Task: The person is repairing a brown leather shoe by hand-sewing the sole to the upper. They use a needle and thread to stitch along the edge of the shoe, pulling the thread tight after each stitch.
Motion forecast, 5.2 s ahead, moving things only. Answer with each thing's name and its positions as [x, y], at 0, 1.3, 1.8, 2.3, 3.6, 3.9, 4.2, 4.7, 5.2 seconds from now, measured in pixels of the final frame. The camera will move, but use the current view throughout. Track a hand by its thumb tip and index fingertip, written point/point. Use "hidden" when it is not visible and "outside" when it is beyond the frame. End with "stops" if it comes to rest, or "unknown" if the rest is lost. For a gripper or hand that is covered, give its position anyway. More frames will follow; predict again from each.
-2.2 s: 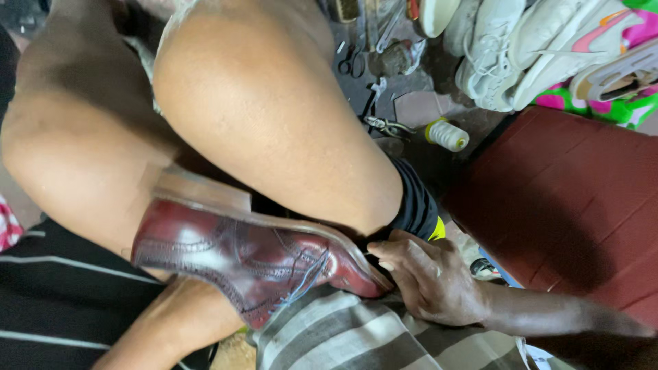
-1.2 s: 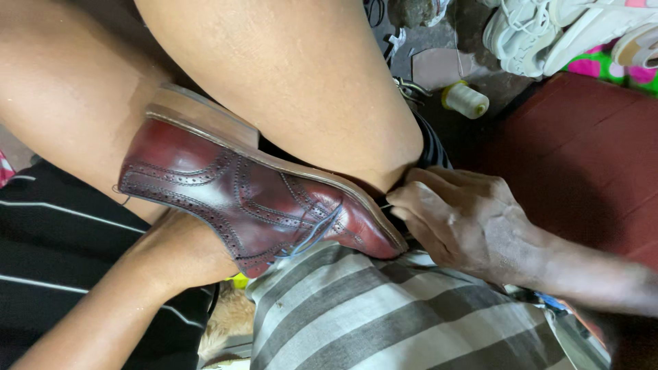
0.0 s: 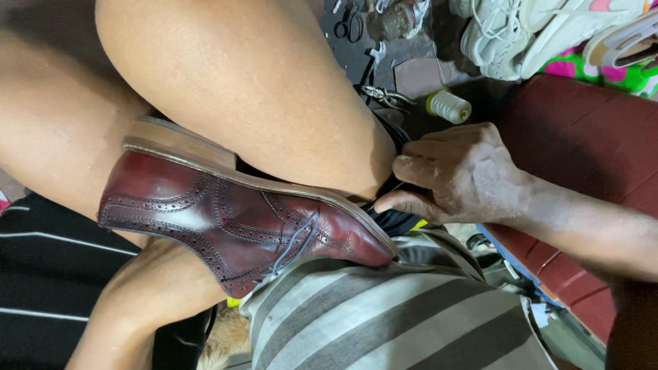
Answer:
reddish-brown leather brogue shoe: [236, 221] [234, 224] [237, 226] [200, 223] [240, 211] [241, 213] [259, 207] [291, 193] [309, 179]
wooden-handled stitching awl: [396, 187] [429, 175] [425, 220] [389, 205] [466, 178] [408, 201] [417, 205] [432, 200] [437, 197]
black sewing thread: [375, 202] [393, 210] [373, 217] [325, 218] [373, 169] [365, 178] [107, 283] [173, 241] [186, 245]
left hand: [249, 278]/[240, 251] [381, 235]/[377, 200] [354, 224]/[357, 209] [295, 205]/[298, 196] [188, 246]/[164, 233] [120, 243]/[121, 279] outside/[9, 319] [45, 288]/[41, 268] [108, 262]/[108, 270]
right hand: [381, 212]/[416, 179] [409, 201]/[446, 173] [413, 276]/[396, 256] [357, 227]/[365, 218] [433, 196]/[425, 163] [373, 252]/[381, 193] [383, 252]/[390, 206] [400, 243]/[406, 202] [406, 237]/[413, 197]

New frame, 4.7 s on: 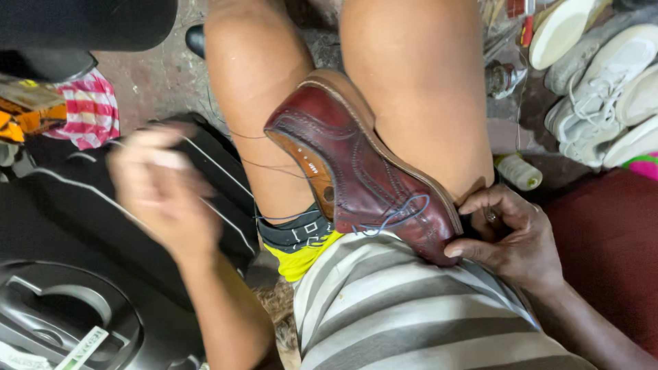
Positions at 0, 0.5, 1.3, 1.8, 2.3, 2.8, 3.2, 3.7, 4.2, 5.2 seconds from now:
reddish-brown leather brogue shoe: [360, 175] [379, 169] [368, 170] [345, 170] [344, 135] [338, 158] [340, 159] [335, 153] [325, 154] [336, 148]
wooden-handled stitching awl: [491, 216] [497, 215] [493, 219] [480, 217] [490, 211] [472, 227] [430, 248] [444, 220] [415, 225] [418, 236]
black sewing thread: [262, 168] [270, 174] [249, 154] [256, 163] [278, 139] [278, 139] [441, 201] [431, 184] stops
left hand: [167, 154]/[168, 140] [211, 160]/[208, 167] [321, 196]/[318, 185] [184, 123]/[174, 127] [430, 230]/[440, 170] [386, 251]/[375, 234] [388, 253]/[380, 230] [394, 257]/[381, 220] [394, 249]/[380, 218] [386, 229]/[395, 207]
right hand: [448, 250]/[465, 213] [454, 246]/[471, 211] [447, 251]/[465, 216] [435, 251]/[451, 212] [460, 230]/[466, 191] [479, 228]/[472, 216] [437, 247]/[413, 230] [450, 229]/[451, 212] [414, 237]/[421, 209] [424, 251]/[420, 227]

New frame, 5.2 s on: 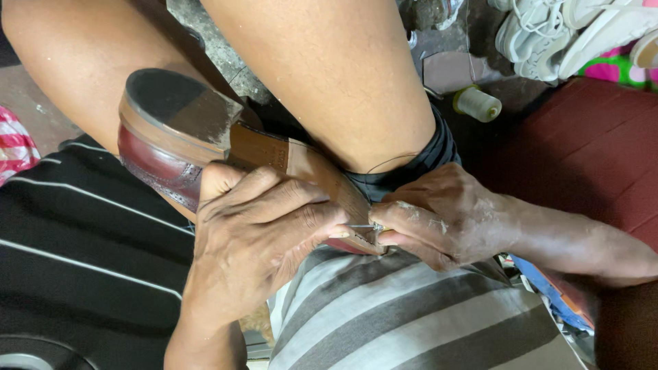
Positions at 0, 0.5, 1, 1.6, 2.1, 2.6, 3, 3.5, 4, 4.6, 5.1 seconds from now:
reddish-brown leather brogue shoe: [250, 159] [245, 164] [254, 175] [246, 160] [249, 154] [240, 165] [242, 165] [251, 138] [250, 142] [240, 145] [235, 127]
wooden-handled stitching awl: [375, 226] [408, 205] [400, 215] [403, 202] [396, 204] [386, 209] [383, 220] [419, 210] [387, 226] [376, 214] [368, 200]
left hand: [332, 236]/[336, 210] [346, 259]/[318, 212] [176, 261]/[135, 231] [137, 258]/[98, 229] [101, 245]/[65, 219] [204, 225]/[174, 189] [249, 203]/[198, 161] [330, 246]/[289, 194] [339, 233]/[294, 192] [344, 244]/[321, 163] [344, 236]/[329, 158]
right hand: [385, 240]/[374, 217] [387, 244]/[375, 190] [365, 257]/[353, 182] [363, 247]/[354, 174] [357, 247]/[352, 171] [350, 253]/[341, 177] [354, 260]/[342, 189] [429, 197]/[402, 183] [403, 223]/[370, 205] [404, 214]/[363, 190] [381, 212]/[363, 189]

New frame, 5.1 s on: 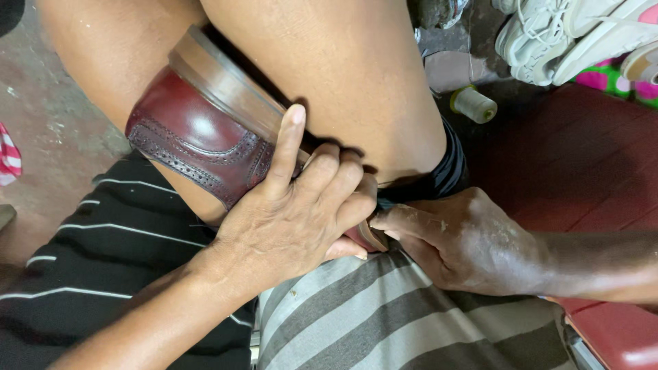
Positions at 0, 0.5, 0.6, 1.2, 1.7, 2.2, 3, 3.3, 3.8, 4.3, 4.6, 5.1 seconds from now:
reddish-brown leather brogue shoe: [252, 149] [234, 151] [294, 163] [320, 147] [312, 151] [296, 174] [291, 168] [282, 163] [287, 173] [281, 175] [279, 168] [277, 166]
wooden-handled stitching awl: [380, 216] hidden hidden hidden hidden [464, 194] [450, 182] stops
black sewing thread: hidden hidden hidden [202, 201] [226, 191] [207, 229] [225, 251] [252, 238] [215, 220] [181, 203] [162, 194] [169, 195]
left hand: [360, 257]/[348, 182] [377, 310]/[364, 223] [264, 248]/[226, 172] [122, 198]/[115, 208] [216, 206]/[198, 194] [168, 235]/[159, 237] [128, 270]/[160, 269] [230, 215]/[237, 211] [250, 235]/[245, 231] [274, 235]/[298, 209] [285, 199]/[286, 194] [299, 192]/[297, 185]
right hand: [399, 236]/[382, 214] [416, 221]/[382, 202] [427, 210]/[405, 201] [438, 200]/[417, 199] [443, 204]/[422, 200] [412, 234]/[412, 175] [291, 282]/[288, 273] [279, 287]/[281, 281] [282, 307]/[297, 282] [281, 298]/[301, 277] [268, 290]/[290, 269] [282, 286]/[300, 266]

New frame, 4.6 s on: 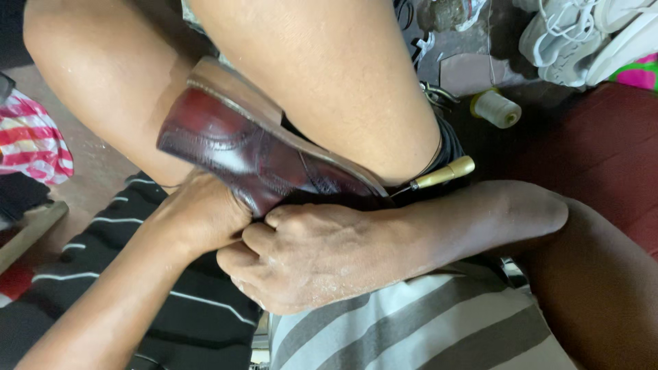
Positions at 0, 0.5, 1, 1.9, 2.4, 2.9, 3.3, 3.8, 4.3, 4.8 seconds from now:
reddish-brown leather brogue shoe: [269, 164] [270, 163] [274, 196] [268, 187] [272, 195] [270, 183] [273, 182] [259, 188] [246, 192] [236, 124]
wooden-handled stitching awl: [437, 176] [437, 176] [391, 182] [385, 205] [383, 217] [387, 202] [388, 201] [407, 184] [450, 157] [450, 165]
black sewing thread: [164, 187] [173, 189] [177, 208] [179, 214] [180, 217] [245, 209] [304, 203] [392, 192] [407, 181] [400, 184]
left hand: [279, 195]/[283, 190] [294, 188]/[294, 183] [295, 229]/[293, 223] [307, 231]/[320, 220] [286, 239]/[289, 226] [300, 219]/[304, 197] [303, 219]/[306, 194] [302, 225]/[304, 190] [252, 231]/[261, 201] [368, 187]/[348, 143]
right hand: [250, 277]/[271, 259] [268, 276]/[285, 257] [423, 209]/[380, 188] [433, 222]/[388, 192] [430, 242]/[387, 201] [412, 211]/[394, 186] [402, 213]/[404, 186] [390, 217]/[432, 170] [421, 183]/[474, 148] [418, 198]/[464, 156]

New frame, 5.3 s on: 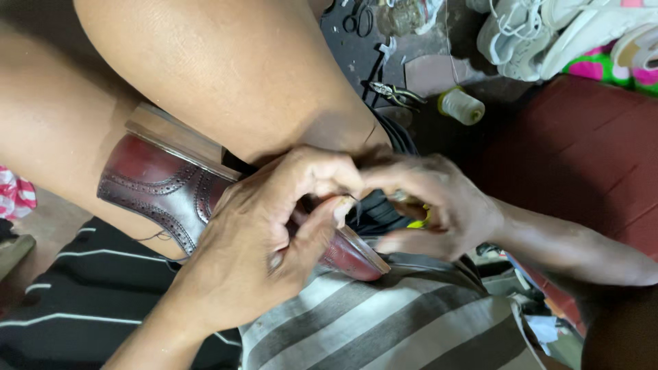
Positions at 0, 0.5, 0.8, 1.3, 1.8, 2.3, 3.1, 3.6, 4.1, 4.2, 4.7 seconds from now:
reddish-brown leather brogue shoe: [211, 200] [212, 212] [204, 208] [206, 209] [206, 207] [231, 214] [243, 216] [258, 201] [240, 208] [243, 210] [233, 214]
wooden-handled stitching awl: [409, 201] [451, 178] [382, 211] [390, 220] [399, 229] [397, 214] [389, 209] [398, 206] [378, 214] [385, 213] [377, 217]
black sewing thread: [358, 206] [396, 192] [356, 236] [372, 252] [348, 217] [230, 120] [235, 121] [250, 113] [225, 107] [228, 109] [232, 115]
left hand: [333, 214]/[346, 183] [360, 246]/[385, 177] [382, 277]/[356, 118] [372, 281]/[352, 130] [368, 266]/[343, 125] [132, 260]/[132, 237] [24, 241]/[7, 259] [194, 233]/[184, 225] [246, 235]/[230, 223] [247, 232]/[226, 222] [189, 235]/[170, 257]
right hand: [377, 247]/[354, 187] [417, 216]/[423, 215] [362, 231]/[359, 223] [500, 43]/[504, 19] [404, 227]/[378, 185] [375, 273]/[358, 184] [358, 254]/[346, 197] [365, 250]/[351, 186] [357, 257]/[336, 199] [352, 253]/[337, 200] [350, 257]/[332, 195]

